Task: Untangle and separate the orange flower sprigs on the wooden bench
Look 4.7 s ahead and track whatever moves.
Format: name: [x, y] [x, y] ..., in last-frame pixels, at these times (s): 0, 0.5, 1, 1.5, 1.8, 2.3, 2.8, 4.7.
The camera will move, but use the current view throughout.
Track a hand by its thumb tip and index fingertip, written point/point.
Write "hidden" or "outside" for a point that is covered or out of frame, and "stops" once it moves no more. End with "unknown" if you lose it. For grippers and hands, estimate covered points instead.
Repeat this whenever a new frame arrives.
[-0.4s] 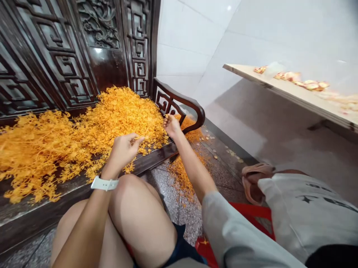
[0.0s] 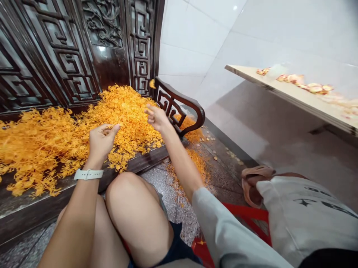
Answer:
orange flower sprig: [112, 128] [124, 135] [101, 128] [75, 115] [113, 113] [109, 123] [80, 124] [84, 127]
left hand: [122, 127]/[119, 133] [125, 134]/[127, 136] [110, 123]/[111, 128] [98, 117]/[102, 117] [125, 126]/[127, 130] [105, 120]/[107, 124] [78, 114]/[87, 121] [92, 117]/[93, 126]
right hand: [148, 106]/[149, 114] [134, 133]/[146, 140] [152, 125]/[152, 131] [120, 145]/[126, 150] [120, 134]/[123, 142] [113, 149]/[115, 154] [169, 214]/[154, 215] [151, 99]/[142, 110]

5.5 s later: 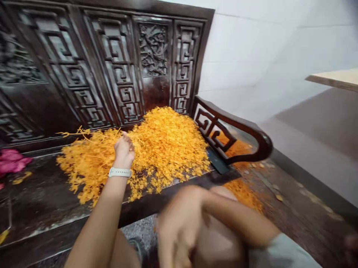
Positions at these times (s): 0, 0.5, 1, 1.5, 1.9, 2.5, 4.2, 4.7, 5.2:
orange flower sprig: [101, 135] [89, 123] [147, 141] [150, 147] [155, 143] [103, 113] [154, 137] [90, 132] [126, 128]
left hand: [133, 130]/[126, 139] [137, 128]/[139, 137] [152, 134]/[153, 138] [144, 128]/[149, 137] [152, 131]/[155, 136] [145, 126]/[146, 130] [150, 117]/[152, 130] [120, 117]/[130, 130] [113, 123]/[126, 128]
right hand: [143, 139]/[143, 143] [154, 127]/[157, 132] outside [176, 141]/[174, 142] [159, 133]/[158, 137] [161, 152]/[177, 165] [166, 143]/[167, 143] [180, 176]/[182, 184] unknown

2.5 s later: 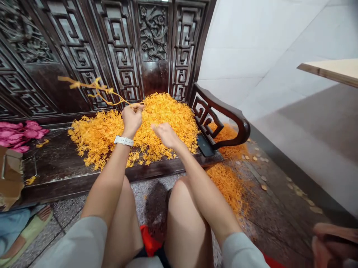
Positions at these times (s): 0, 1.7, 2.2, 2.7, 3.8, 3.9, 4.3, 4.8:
orange flower sprig: [106, 92] [146, 115] [97, 107] [124, 107] [106, 104] [122, 115] [131, 120] [129, 90]
left hand: [142, 107]/[142, 111] [143, 97]/[145, 108] [120, 97]/[128, 109] [115, 102]/[124, 106] [128, 113]/[126, 114] [122, 112]/[121, 113] [166, 106]/[164, 108] [175, 117]/[168, 124]
right hand: [149, 126]/[162, 137] [155, 119]/[156, 121] [153, 134]/[156, 142] unknown

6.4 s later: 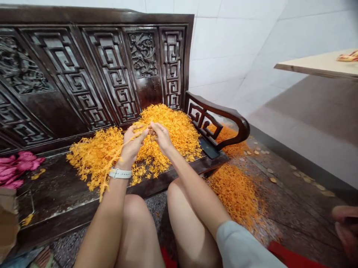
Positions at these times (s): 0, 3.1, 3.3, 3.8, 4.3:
orange flower sprig: [123, 147] [151, 134] [153, 133] [167, 118] [133, 125]
left hand: [150, 129]/[144, 127] [155, 131]/[155, 130] [154, 128]/[155, 127] [157, 125]/[156, 118] [137, 130]/[135, 127]
right hand: [152, 122]/[151, 129] [211, 122]/[185, 127] [206, 116]/[180, 127] [157, 131]/[160, 133] [187, 172]/[173, 169]

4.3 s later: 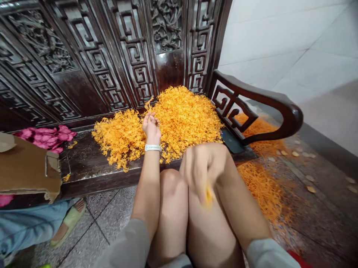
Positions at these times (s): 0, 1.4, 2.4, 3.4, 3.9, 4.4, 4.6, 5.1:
orange flower sprig: [149, 109] [192, 115] [215, 160] stops
orange flower sprig: hidden hidden hidden [141, 128] [113, 105] [92, 112] [86, 113] [75, 116]
left hand: [153, 115]/[151, 111] [162, 117]/[167, 115] [192, 141]/[198, 143] [140, 127]/[135, 132] [118, 117]/[117, 121] [97, 116]/[101, 120] [100, 116]/[104, 120] [83, 113]/[93, 117]
right hand: [205, 168]/[187, 161] [206, 100]/[201, 109] [178, 124]/[182, 128] [155, 146]/[153, 137] [145, 136]/[144, 130] [126, 128]/[131, 121] [112, 130]/[114, 119] [110, 141]/[109, 125]

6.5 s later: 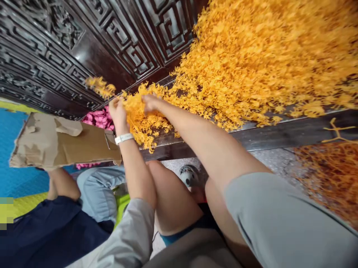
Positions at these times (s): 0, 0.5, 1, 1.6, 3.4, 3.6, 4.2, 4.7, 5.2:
orange flower sprig: [112, 110] [123, 113] hidden hidden hidden hidden hidden hidden hidden
orange flower sprig: hidden hidden [168, 87] [139, 68] [136, 52] [142, 75] [152, 83] [153, 86] [162, 102]
right hand: [143, 115]/[143, 100] [171, 93]/[175, 90] [172, 81]/[172, 84] [126, 26]/[140, 37] [107, 28]/[132, 33] [128, 62]/[141, 52] [137, 79]/[157, 89] [141, 78]/[161, 88] [147, 63]/[161, 83]

